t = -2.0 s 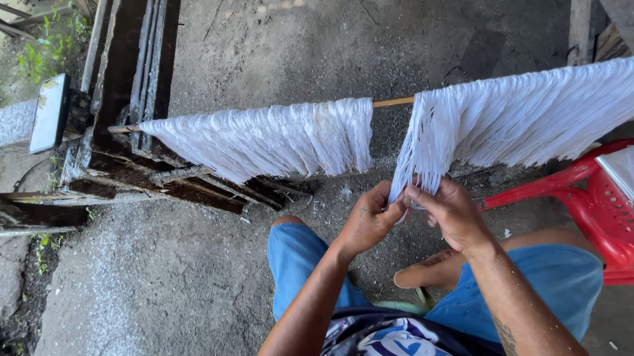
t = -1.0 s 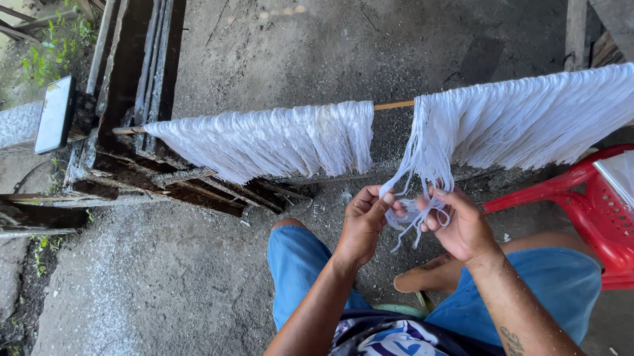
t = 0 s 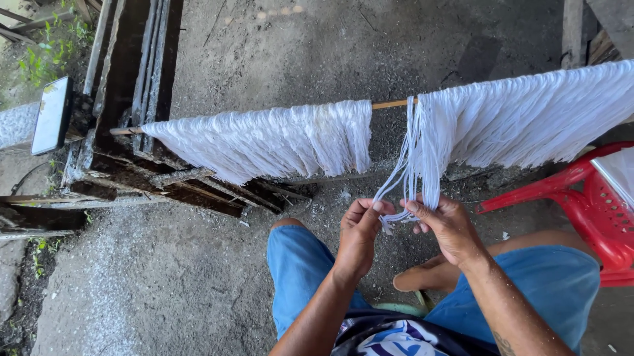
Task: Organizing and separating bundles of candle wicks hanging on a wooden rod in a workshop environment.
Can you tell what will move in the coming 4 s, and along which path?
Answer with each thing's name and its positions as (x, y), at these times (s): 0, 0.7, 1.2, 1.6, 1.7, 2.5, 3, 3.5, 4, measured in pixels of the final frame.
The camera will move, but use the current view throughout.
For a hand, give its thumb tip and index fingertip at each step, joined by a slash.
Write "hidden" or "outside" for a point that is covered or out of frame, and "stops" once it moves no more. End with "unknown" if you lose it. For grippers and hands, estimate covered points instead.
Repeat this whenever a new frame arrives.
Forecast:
bunch of white candle wicks: (422, 158) (422, 158) (428, 159) (416, 164) (416, 166) (464, 148) (436, 131) (431, 127) (440, 137)
left hand: (382, 201)/(385, 204) (399, 197)/(396, 201) (378, 211)/(390, 216) (392, 223)/(395, 220) (394, 224)/(397, 227) (373, 214)/(373, 222) (358, 121)/(358, 100) (361, 127)/(357, 105) (363, 124)/(353, 106)
right hand: (407, 204)/(408, 207) (415, 204)/(411, 209) (438, 199)/(432, 211) (402, 212)/(398, 220) (398, 214)/(400, 224) (487, 192)/(477, 204) (369, 121)/(371, 107) (408, 120)/(408, 98) (439, 109)/(428, 114)

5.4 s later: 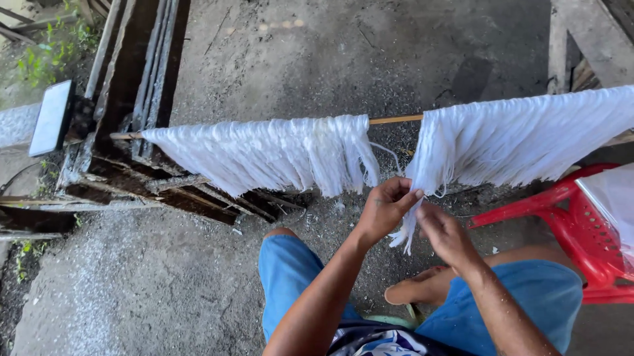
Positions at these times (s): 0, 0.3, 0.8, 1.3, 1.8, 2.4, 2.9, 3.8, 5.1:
bunch of white candle wicks: (426, 168) (429, 168) (426, 173) (425, 173) (429, 172) (429, 174) (426, 172) (427, 170) (416, 177)
left hand: (424, 193)/(420, 189) (412, 199)/(409, 197) (421, 204)/(418, 195) (422, 213)/(418, 214) (405, 204)/(406, 207) (439, 222)/(433, 224) (427, 212)/(420, 212) (424, 205)/(422, 202) (415, 210)/(414, 209)
right hand: (421, 210)/(415, 211) (445, 187)/(440, 191) (430, 204)/(429, 206) (435, 203)/(434, 201) (451, 212)/(448, 217) (423, 228)/(424, 227) (420, 209)/(408, 210) (432, 208)/(430, 207) (398, 260)/(391, 264)

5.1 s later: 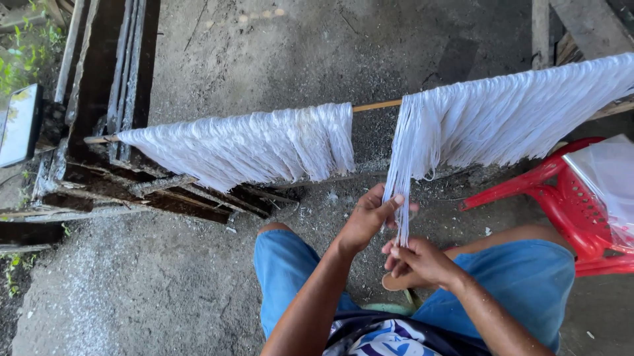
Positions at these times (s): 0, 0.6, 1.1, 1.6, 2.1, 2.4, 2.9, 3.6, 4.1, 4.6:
left hand: (405, 197)/(404, 196) (390, 195)/(398, 202) (391, 197)/(392, 197) (385, 199)/(389, 204) (405, 190)/(405, 195) (407, 194)/(404, 200) (395, 194)/(393, 198) (402, 206)/(396, 200) (379, 199)/(386, 201) (383, 200)/(388, 203)
right hand: (392, 248)/(386, 252) (402, 184)/(402, 182) (399, 191)/(401, 190) (427, 189)/(426, 191) (414, 194)/(415, 195) (406, 183)/(408, 183) (421, 183)/(417, 188) (402, 188)/(406, 191) (422, 183)/(417, 188) (401, 194)/(401, 194)

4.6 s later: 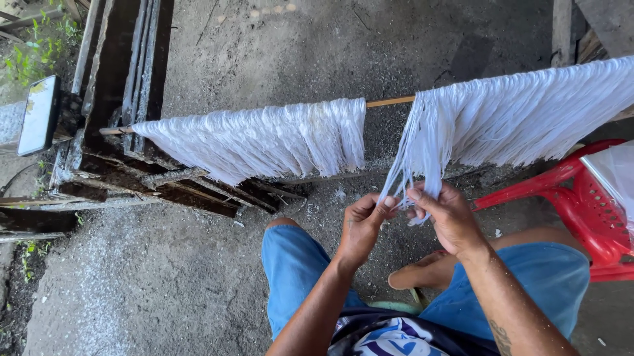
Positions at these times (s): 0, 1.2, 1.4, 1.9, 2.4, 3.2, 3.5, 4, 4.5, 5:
bunch of white candle wicks: (423, 153) (427, 155) (429, 155) (421, 156) (427, 163) (434, 129) (423, 137) (422, 146) (426, 154) (416, 160)
left hand: (392, 198)/(397, 201) (383, 198)/(397, 203) (375, 203)/(381, 191) (384, 205)/(386, 209) (408, 227)/(408, 234) (351, 121)/(355, 96) (349, 123)/(354, 100) (365, 117)/(354, 99) (393, 175)/(391, 160) (415, 184)/(417, 187)
right hand: (411, 192)/(410, 192) (409, 197)/(410, 197) (417, 194)/(416, 191) (393, 200)/(393, 198) (416, 204)/(400, 210) (366, 121)/(371, 102) (442, 100)/(437, 96) (401, 175)/(391, 181) (422, 211)/(418, 229) (418, 209)/(399, 209)

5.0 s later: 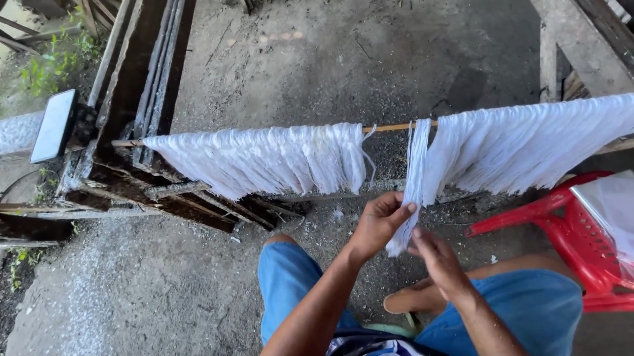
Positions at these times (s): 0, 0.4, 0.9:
left hand: (413, 206)/(415, 209) (417, 219)/(412, 223) (407, 217)/(403, 221)
right hand: (415, 230)/(397, 230) (423, 210)/(424, 212) (427, 210)/(427, 207)

